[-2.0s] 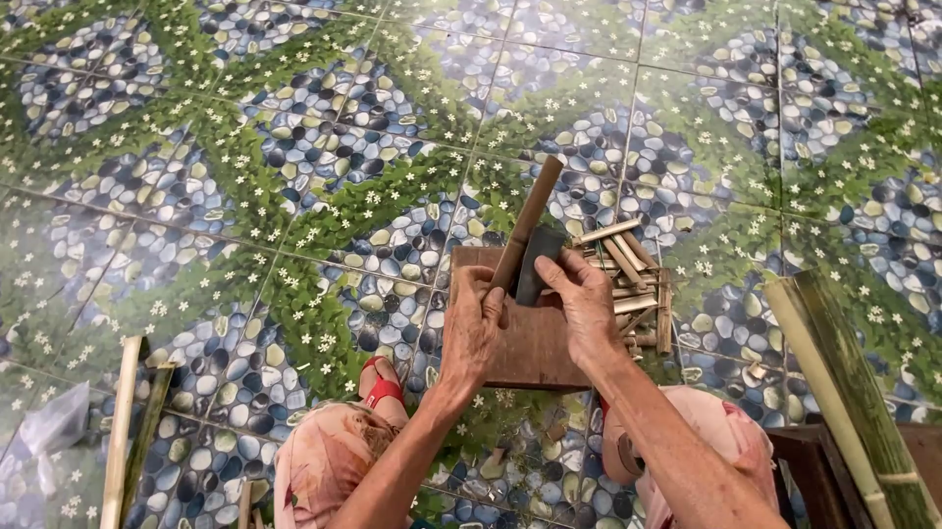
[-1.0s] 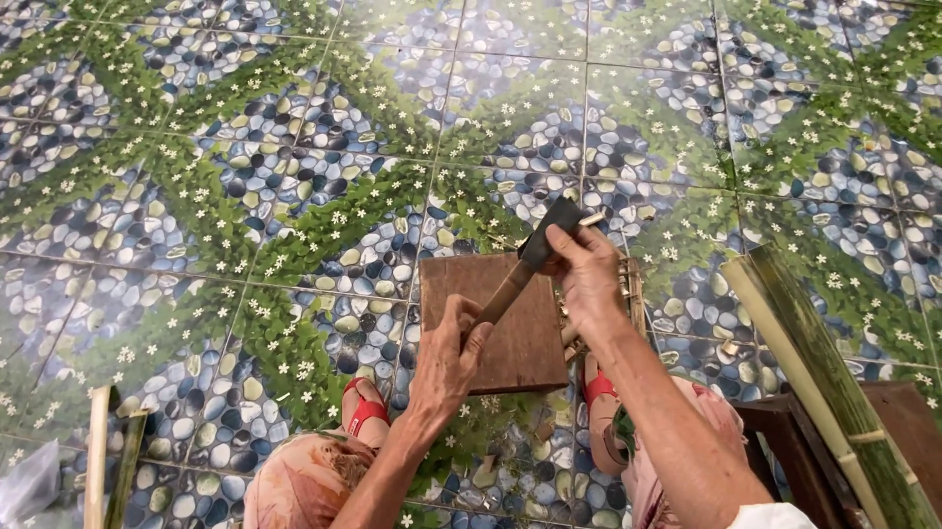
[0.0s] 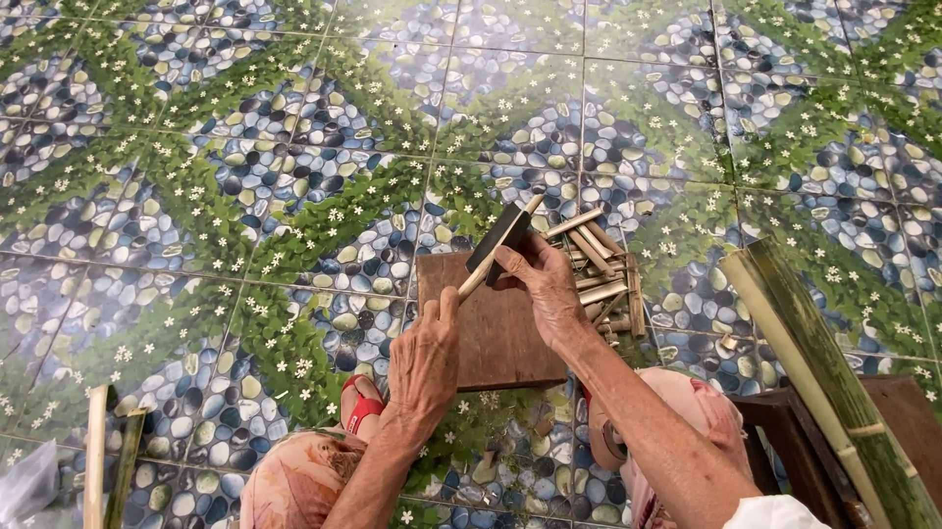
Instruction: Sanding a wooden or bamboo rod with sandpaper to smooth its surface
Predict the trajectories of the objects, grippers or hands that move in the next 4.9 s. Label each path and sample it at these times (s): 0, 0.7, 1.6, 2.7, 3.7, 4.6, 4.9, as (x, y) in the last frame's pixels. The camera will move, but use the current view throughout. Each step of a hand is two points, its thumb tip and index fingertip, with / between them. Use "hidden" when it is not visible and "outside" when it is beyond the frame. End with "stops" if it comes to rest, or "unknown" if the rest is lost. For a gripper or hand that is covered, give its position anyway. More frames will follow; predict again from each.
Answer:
flat brown bamboo strip: (469, 285) (479, 296) (479, 308) (473, 281) (492, 310) (474, 296) (484, 297)
dark folded sandpaper: (499, 242) (504, 246) (523, 237) (490, 270) (555, 225) (499, 258) (511, 245)
left hand: (437, 323)/(449, 304) (484, 312)/(490, 304) (476, 319)/(489, 315) (475, 318)/(463, 319) (479, 330)/(487, 335) (473, 318)/(475, 316) (473, 327)/(478, 339)
right hand: (496, 249)/(500, 235) (501, 250)/(507, 237) (528, 234)/(531, 224) (483, 265)/(486, 253) (560, 220)/(561, 216) (500, 275)/(495, 255) (519, 260)/(510, 242)

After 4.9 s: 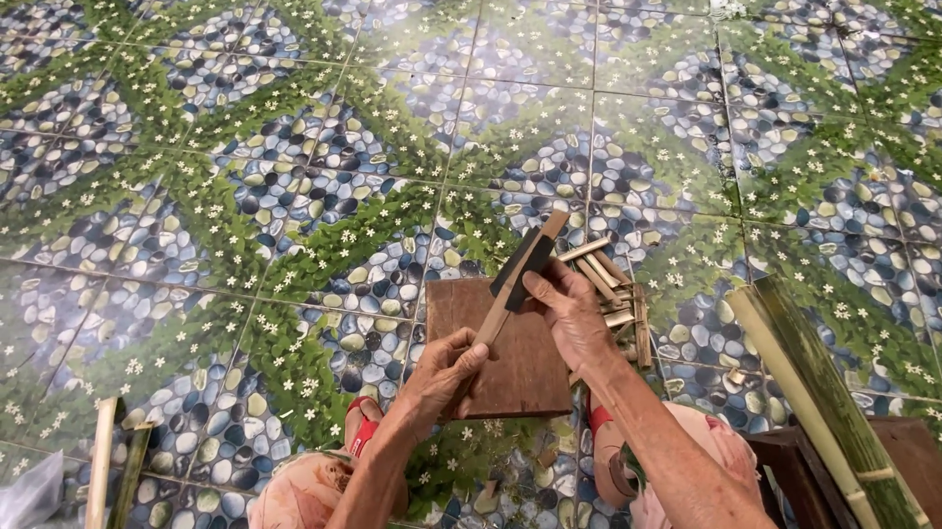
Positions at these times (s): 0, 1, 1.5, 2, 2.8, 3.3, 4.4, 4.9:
flat brown bamboo strip: (495, 319) (503, 319) (467, 289) (370, 293) (483, 323) (485, 325) (469, 332) (466, 329)
dark folded sandpaper: (523, 269) (551, 258) (562, 259) (513, 293) (555, 259) (554, 258) (534, 290) (535, 278)
left hand: (483, 348)/(487, 360) (489, 354)/(489, 368) (436, 315)/(434, 311) (370, 291)/(378, 282) (501, 351)/(480, 318) (471, 334)/(490, 348) (464, 331)/(444, 369) (483, 333)/(462, 328)
right hand: (530, 284)/(522, 266) (559, 264)/(556, 250) (562, 257)/(572, 253) (507, 296)/(515, 280) (556, 250)/(561, 250) (570, 249)/(566, 245) (540, 276)/(529, 275) (540, 266)/(536, 270)

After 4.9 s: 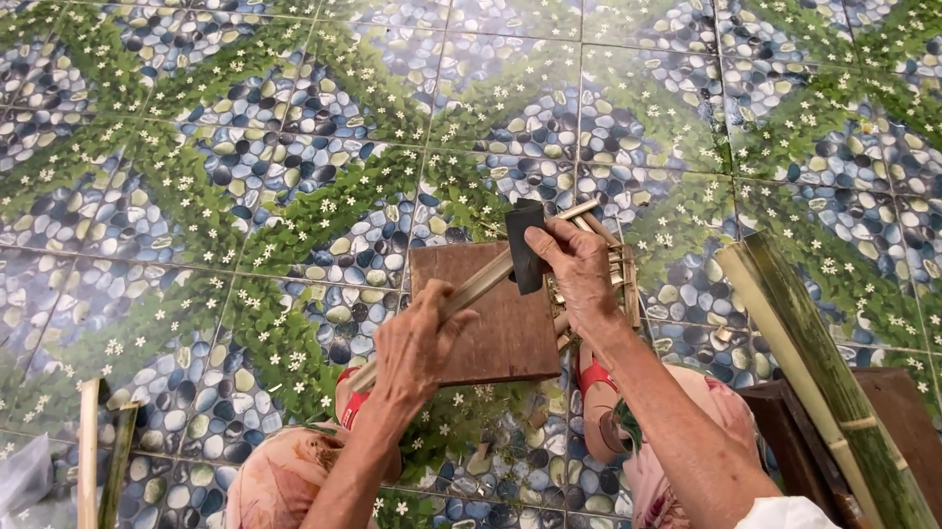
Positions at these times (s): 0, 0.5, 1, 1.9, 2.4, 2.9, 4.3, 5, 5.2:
flat brown bamboo strip: (455, 300) (460, 302) (469, 322) (455, 317) (448, 308) (466, 304) (467, 312) (401, 270) (401, 287)
dark folded sandpaper: (525, 245) (529, 251) (551, 281) (535, 269) (529, 249) (535, 248) (557, 230) (546, 243) (542, 238)
left hand: (473, 304)/(450, 299) (464, 316)/(464, 287) (464, 341)/(477, 318) (468, 331)/(468, 304) (467, 318)/(460, 296) (469, 318)/(473, 305) (469, 338)/(464, 307) (358, 267)/(388, 244) (406, 271)/(436, 277)
right hand: (531, 233)/(527, 237) (548, 242)/(536, 238) (557, 264)/(543, 267) (539, 254)/(531, 248) (542, 233)/(536, 234) (544, 233)/(539, 231) (561, 221)/(561, 214) (552, 235)/(550, 234) (546, 233)/(547, 225)

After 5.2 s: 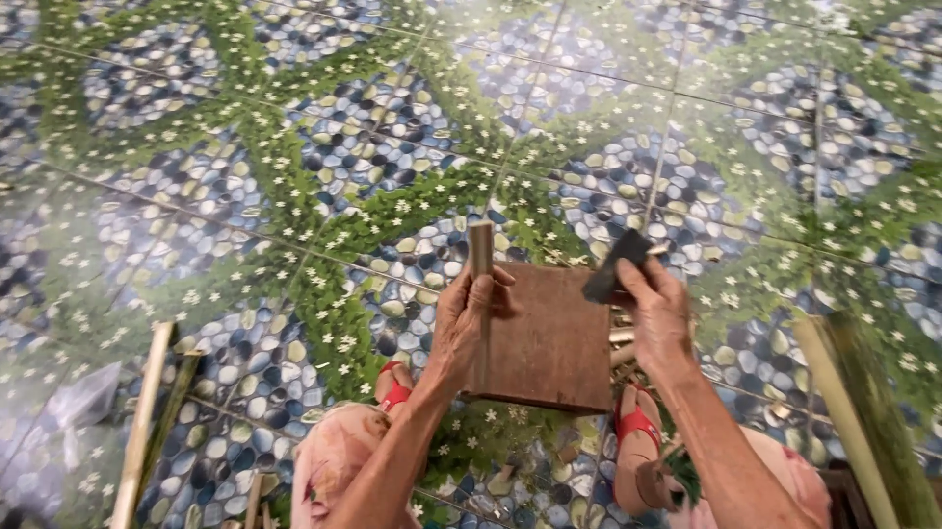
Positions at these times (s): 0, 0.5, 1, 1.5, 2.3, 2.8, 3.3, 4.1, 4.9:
flat brown bamboo strip: (480, 287) (535, 311) (528, 310) (531, 308) (495, 316) (495, 322) (480, 324) (497, 327) (530, 302)
dark folded sandpaper: (617, 266) (571, 297) (612, 268) (565, 292) (572, 304) (571, 307) (573, 309) (570, 302) (572, 296)
left hand: (488, 272)/(513, 283) (543, 315)/(535, 337) (538, 311)/(530, 340) (538, 313)/(536, 333) (539, 316)/(534, 294) (539, 317)/(534, 300) (536, 315)/(532, 296) (534, 310)/(538, 320) (532, 299)/(536, 330)
right hand: (622, 261)/(624, 254) (576, 278)/(569, 276) (625, 247)/(621, 249) (577, 267)/(580, 263) (584, 284)/(576, 279) (575, 281)/(570, 285) (571, 282)/(570, 286) (575, 280)/(572, 282) (574, 276)/(573, 272)

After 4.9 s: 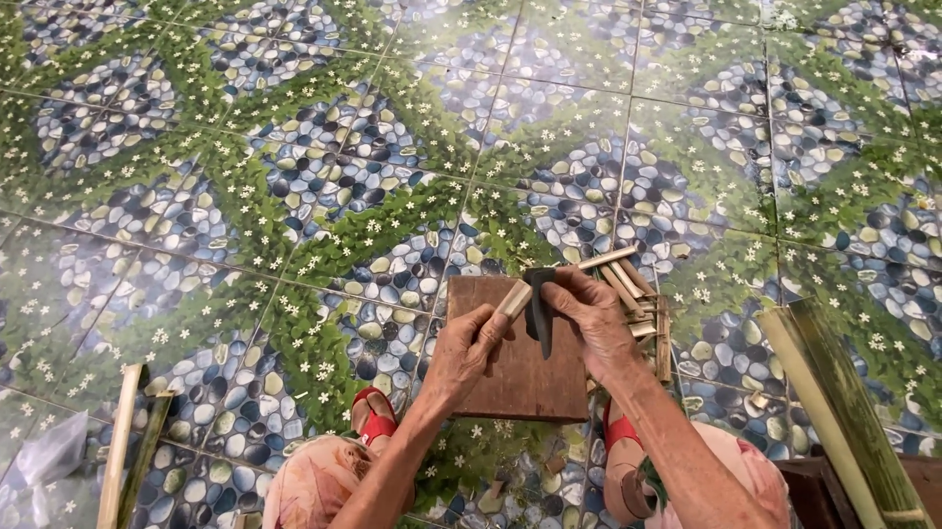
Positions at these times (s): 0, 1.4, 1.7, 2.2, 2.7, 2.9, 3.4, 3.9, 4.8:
flat brown bamboo strip: (500, 314) (506, 335) (503, 319) (503, 320) (502, 325) (502, 330) (500, 321) (502, 320) (459, 323)
dark folded sandpaper: (540, 306) (546, 335) (564, 296) (545, 308) (551, 317) (549, 322) (545, 314) (543, 313) (573, 282)
left hand: (502, 311)/(509, 342) (503, 330)/(482, 376) (496, 318)/(487, 366) (496, 317)/(483, 362) (500, 320)/(481, 367) (497, 323)/(476, 371) (500, 314)/(486, 360) (499, 313)/(485, 356) (483, 305)/(484, 304)
right hand: (541, 286)/(540, 282) (552, 312)/(545, 300) (584, 278)/(574, 262) (564, 292)/(549, 283) (552, 296)/(546, 294) (552, 304)/(547, 299) (536, 296)/(534, 291) (538, 298)/(533, 291) (588, 267)/(586, 260)

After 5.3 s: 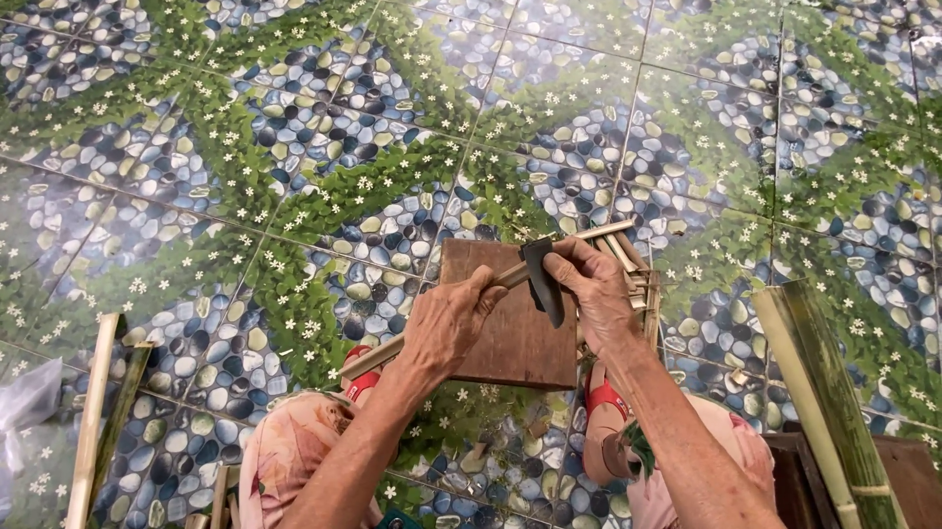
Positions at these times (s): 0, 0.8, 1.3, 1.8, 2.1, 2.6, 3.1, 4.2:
flat brown bamboo strip: (456, 300) (490, 286) (465, 311) (476, 304) (477, 307) (492, 301) (493, 305) (480, 310)
dark folded sandpaper: (542, 279) (567, 257) (542, 285) (569, 261) (543, 300) (541, 284) (543, 290) (566, 266)
left hand: (501, 291)/(488, 299) (493, 289)/(502, 280) (507, 285)/(502, 309) (506, 286)/(500, 313) (505, 294)/(492, 329) (503, 289)/(493, 327) (503, 295)/(493, 333) (509, 296)/(499, 323)
right hand: (548, 259)/(546, 255) (583, 240)/(582, 237) (539, 264)/(536, 256) (576, 240)/(579, 234) (540, 277)/(537, 267) (550, 265)/(544, 245) (549, 277)/(540, 268) (571, 241)/(568, 244)

